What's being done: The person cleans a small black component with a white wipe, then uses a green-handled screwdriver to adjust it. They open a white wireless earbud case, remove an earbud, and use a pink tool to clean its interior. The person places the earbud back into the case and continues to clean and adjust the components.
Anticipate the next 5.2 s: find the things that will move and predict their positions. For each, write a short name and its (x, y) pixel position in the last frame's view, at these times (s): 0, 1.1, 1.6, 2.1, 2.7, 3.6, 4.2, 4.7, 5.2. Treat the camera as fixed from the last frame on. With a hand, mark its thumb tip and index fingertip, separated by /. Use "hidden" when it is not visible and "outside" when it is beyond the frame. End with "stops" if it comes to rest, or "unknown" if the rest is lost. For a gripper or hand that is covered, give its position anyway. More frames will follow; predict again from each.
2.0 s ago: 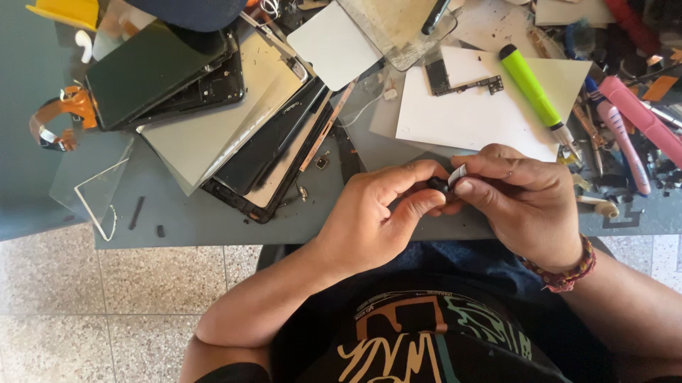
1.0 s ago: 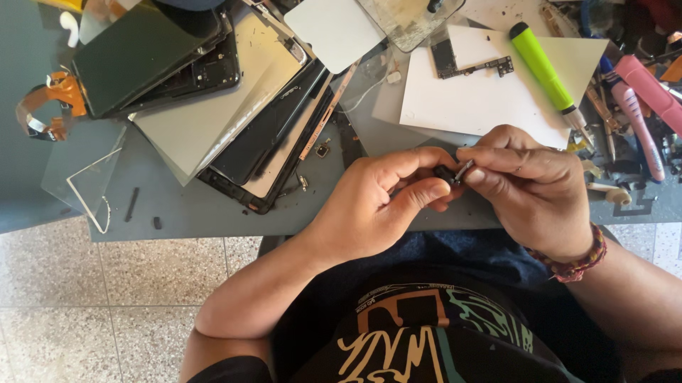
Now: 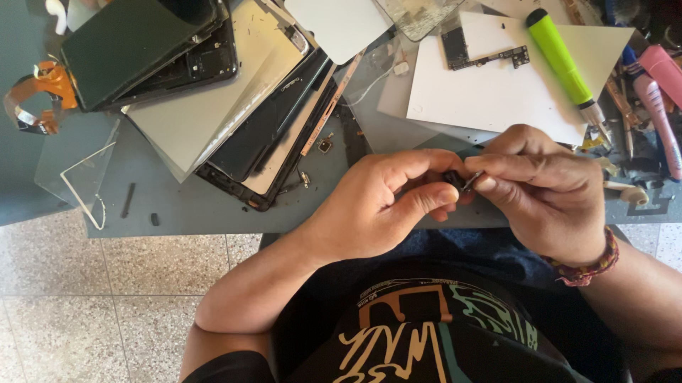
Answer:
small silvery-white blade: (472, 179) (481, 161) (497, 169) (484, 164) (480, 171) (473, 173) (489, 163) (506, 156) (497, 173)
left hand: (454, 198)/(469, 177) (449, 188)/(456, 161) (451, 187)/(460, 154) (455, 193)/(467, 172) (454, 194)/(465, 186) (459, 193)/(463, 162) (459, 193)/(463, 166) (454, 198)/(461, 165) (457, 201)/(460, 172)
right hand: (481, 185)/(471, 168) (502, 171)/(506, 137) (514, 175)/(506, 158) (497, 180)/(487, 164) (491, 183)/(480, 165) (476, 183)/(474, 167) (502, 177)/(489, 161) (513, 165)/(510, 157) (508, 176)/(499, 165)

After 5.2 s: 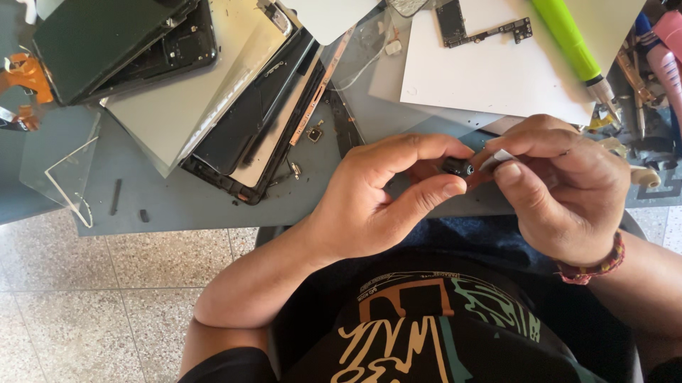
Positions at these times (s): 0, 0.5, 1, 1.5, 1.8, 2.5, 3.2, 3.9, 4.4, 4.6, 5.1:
small black component: (457, 167) (456, 164) (459, 164) (455, 163) (450, 157) (454, 159) (450, 159) (444, 158) (417, 156) (354, 142) (453, 165)
small silvery-white blade: (498, 159) (507, 148) (493, 150) (487, 158) (502, 114) (528, 98) stops
left hand: (455, 190)/(459, 158) (454, 186)/(463, 150) (461, 188)/(468, 153) (458, 190)/(458, 153) (455, 181)/(457, 146) (455, 181)/(466, 142) (451, 180)/(462, 144) (445, 179)/(460, 145) (423, 174)/(433, 134) (361, 165)/(372, 130) (456, 186)/(461, 157)
right hand: (510, 162)/(500, 150) (522, 155)/(522, 139) (505, 156)/(498, 123) (470, 198)/(482, 176) (508, 143)/(509, 130) (636, 90)/(650, 75) (643, 85)/(665, 49) (669, 128)/outside (567, 168)/(570, 147) (532, 179)/(535, 152) (575, 81)/(598, 45)

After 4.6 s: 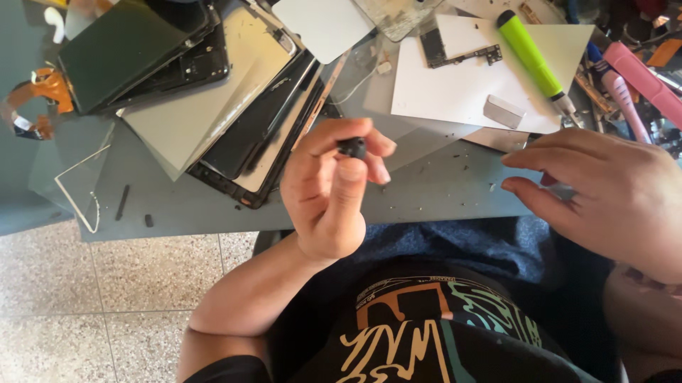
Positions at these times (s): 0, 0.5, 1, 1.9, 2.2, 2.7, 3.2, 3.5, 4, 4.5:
small black component: (352, 148) (441, 171) (445, 163) (439, 166) (445, 169) (436, 168) (438, 169) (439, 170) (429, 163) (432, 165)
green-handled screwdriver: (534, 61) (535, 61) (631, 158) (549, 217) (527, 236) (495, 250) (519, 240) (518, 242) (617, 156) (555, 64)
left hand: (358, 169)/(368, 138) (444, 190)/(447, 164) (446, 182)/(454, 150) (432, 175)/(446, 146) (435, 177)/(446, 150) (432, 178)/(439, 147) (434, 177)/(444, 149) (429, 177)/(441, 153) (436, 182)/(430, 144) (433, 184)/(433, 153)
right hand: (514, 188)/(515, 164) (546, 100)/(564, 69) (588, 164)/(579, 161) (476, 193)/(512, 184) (455, 195)/(480, 201) (446, 190)/(463, 203) (459, 200)/(495, 199) (457, 201)/(492, 206) (540, 142)/(561, 126) (565, 95)/(580, 67)

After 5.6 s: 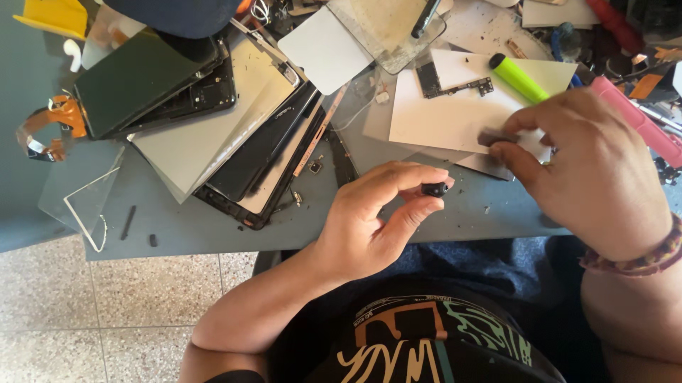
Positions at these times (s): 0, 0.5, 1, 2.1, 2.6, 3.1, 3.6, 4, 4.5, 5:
small black component: (434, 189) (438, 190) (442, 196) (445, 204) (445, 204) (449, 205) (445, 200) (444, 200) (451, 205) (446, 197)
small silvery-white blade: (496, 137) (481, 186) (469, 190) (468, 193) (467, 199) (467, 196) (465, 192) (470, 190) (467, 197) (461, 191)
left hand: (434, 205)/(440, 177) (436, 208)/(446, 174) (436, 210)/(448, 189) (445, 217)/(452, 185) (444, 216)/(454, 195) (432, 213)/(455, 177) (438, 208)/(450, 177) (438, 212)/(449, 182) (439, 214)/(453, 189) (429, 205)/(443, 178)
right hand: (499, 151)/(516, 129) (497, 197)/(484, 183) (483, 196)/(477, 185) (478, 207)/(474, 195) (482, 203)/(476, 187) (476, 212)/(473, 192) (494, 195)/(469, 185) (483, 204)/(487, 176) (475, 205)/(487, 198) (477, 197)/(470, 185)

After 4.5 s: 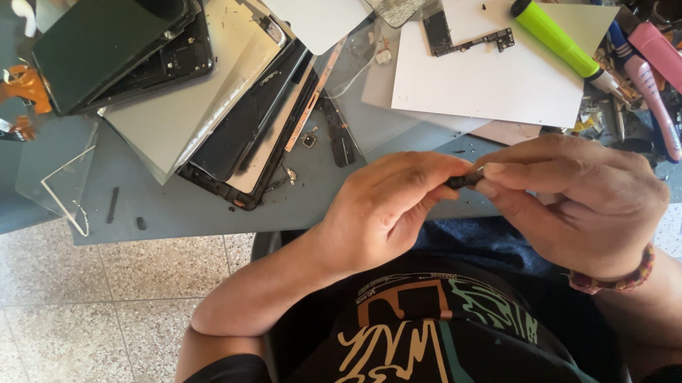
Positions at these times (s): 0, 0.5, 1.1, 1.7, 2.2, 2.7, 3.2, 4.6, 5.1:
small black component: (459, 181) (454, 171) (452, 172) (455, 173) (457, 173) (448, 169) (444, 165) (452, 175) (444, 168)
small silvery-white blade: (480, 172) (471, 165) (478, 169) hidden hidden (500, 160) (473, 156) (518, 104) (518, 104)
left hand: (445, 190)/(462, 163) (435, 180)/(452, 150) (446, 183)/(450, 156) (435, 183)/(460, 162) (449, 190)/(460, 153) (448, 188)/(450, 160) (449, 188)/(452, 146) (452, 188)/(462, 160) (453, 185)/(463, 150)
right hand: (486, 180)/(500, 172) (488, 170)/(481, 157) (496, 168)/(486, 159) (470, 180)/(475, 170) (490, 162)/(485, 156) (500, 170)/(500, 171) (484, 169)/(479, 149) (616, 81)/(640, 50) (611, 75)/(628, 48)

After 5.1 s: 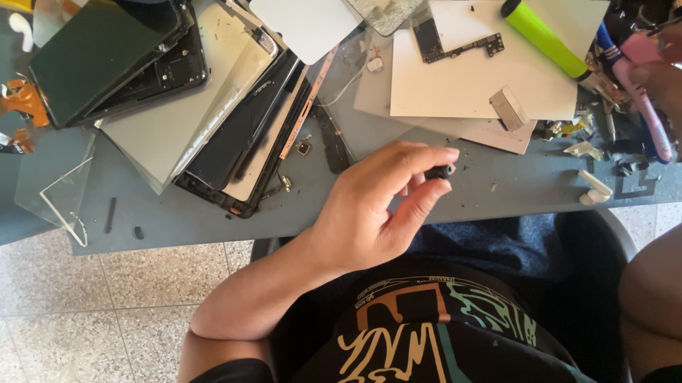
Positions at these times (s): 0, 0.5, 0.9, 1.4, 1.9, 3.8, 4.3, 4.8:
flat pink tool: (650, 55) (617, 129) (594, 181) (638, 175) (665, 62) hidden (539, 217) (519, 225)
white wireless earbud: (596, 185) (596, 185) (596, 185) (596, 186) (537, 71) hidden (491, 88) (491, 88)
white earbud charging case: hidden hidden hidden hidden hidden hidden (439, 153) (413, 177)
left hand: (448, 190)/(457, 155) (434, 184)/(441, 152) (438, 190)/(441, 160) (442, 191)/(445, 152) (443, 192)/(449, 150) (463, 186)/(434, 128) (386, 173)/(412, 157) (363, 208)/(392, 123)
right hand: (604, 77)/(620, 50) (596, 149)/(600, 107) (554, 220)/(565, 176) (575, 192)/(587, 177) (594, 61)/(601, 50) unknown

